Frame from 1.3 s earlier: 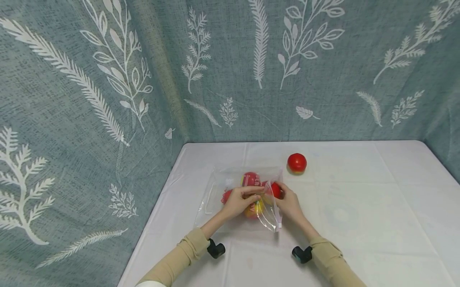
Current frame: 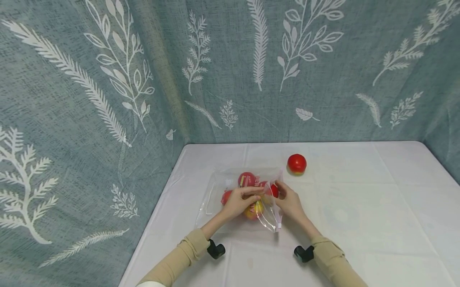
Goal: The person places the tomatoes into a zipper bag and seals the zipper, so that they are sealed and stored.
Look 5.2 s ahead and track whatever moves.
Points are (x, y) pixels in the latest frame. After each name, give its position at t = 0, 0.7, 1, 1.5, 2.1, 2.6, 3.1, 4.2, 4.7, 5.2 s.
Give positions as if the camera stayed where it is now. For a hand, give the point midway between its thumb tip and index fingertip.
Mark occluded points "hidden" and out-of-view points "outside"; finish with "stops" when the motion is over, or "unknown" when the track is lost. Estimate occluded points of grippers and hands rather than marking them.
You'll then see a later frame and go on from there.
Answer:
right hand: (261, 186) (271, 183) (275, 180) (280, 175) (285, 171) (288, 167) (291, 162) stops

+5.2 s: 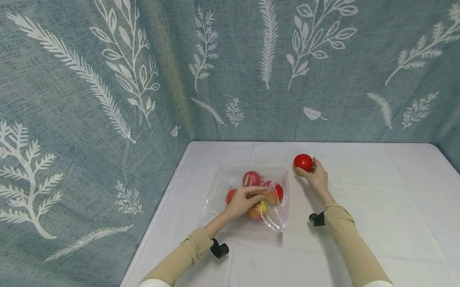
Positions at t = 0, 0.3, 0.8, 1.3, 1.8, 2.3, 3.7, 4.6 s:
red tomato: (303, 163) (303, 163) (304, 163) (309, 162) (312, 162) (312, 163) (308, 175) (300, 187)
right hand: (296, 162) (296, 162) (296, 162) (301, 161) (305, 160) (305, 162) (300, 174) (292, 185)

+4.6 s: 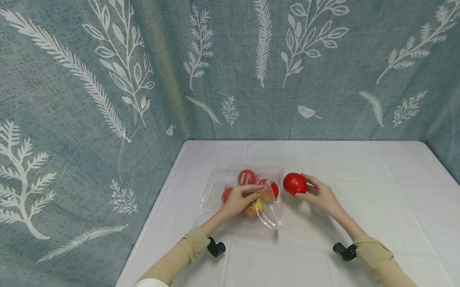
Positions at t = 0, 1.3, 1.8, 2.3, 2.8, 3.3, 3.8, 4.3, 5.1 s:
red tomato: (295, 184) (286, 200) (283, 201) (280, 201) (278, 201) (276, 201) (275, 200) (273, 199) (270, 198)
right hand: (287, 183) (279, 197) (274, 199) (271, 199) (269, 199) (268, 199) (267, 197) (265, 196) (263, 195)

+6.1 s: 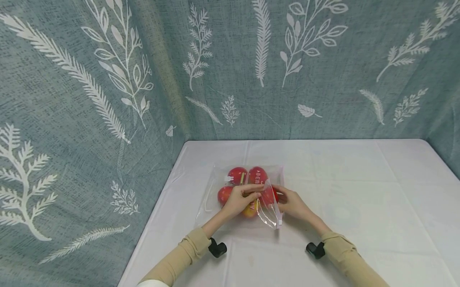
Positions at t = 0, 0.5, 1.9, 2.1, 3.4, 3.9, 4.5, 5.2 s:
clear zipper bag: (242, 197) (241, 197) (242, 196) (243, 196) (247, 197) (251, 195) (265, 187) (274, 174)
red tomato: (269, 197) (268, 197) (268, 198) (268, 198) (271, 199) (273, 201) (255, 190) (256, 189)
left hand: (253, 189) (252, 189) (252, 188) (251, 185) (252, 187) (249, 184) (241, 171) (237, 156)
right hand: (260, 193) (259, 193) (274, 188) (282, 181) (275, 169) (278, 168) (286, 162) (307, 145)

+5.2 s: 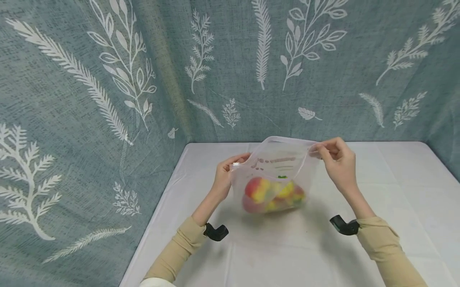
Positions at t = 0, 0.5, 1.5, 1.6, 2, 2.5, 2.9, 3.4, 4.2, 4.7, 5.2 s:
clear zipper bag: (275, 175) (286, 178) (293, 178) (292, 178) (293, 178) (294, 178) (295, 178) (295, 180) stops
red tomato: (257, 190) (270, 191) (277, 189) stops
left hand: (238, 157) (241, 151) (240, 146) (240, 146) (242, 147) (241, 149) (239, 149) (237, 152) stops
right hand: (307, 147) (320, 147) (334, 152) (333, 151) (338, 142) (289, 118) (241, 133) (234, 147) (236, 150) (250, 151) (264, 153)

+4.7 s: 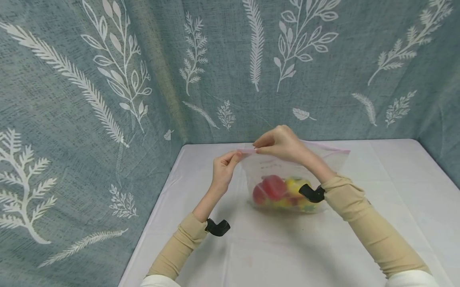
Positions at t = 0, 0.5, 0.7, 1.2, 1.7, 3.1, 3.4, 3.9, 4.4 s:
left hand: (233, 153) (232, 154) (231, 154) (230, 155) (229, 155) (227, 154) (230, 154) (241, 170) (245, 176)
right hand: (245, 149) (259, 151) (263, 150) (272, 151) (285, 152) (326, 153) (326, 153) (308, 179) (303, 187)

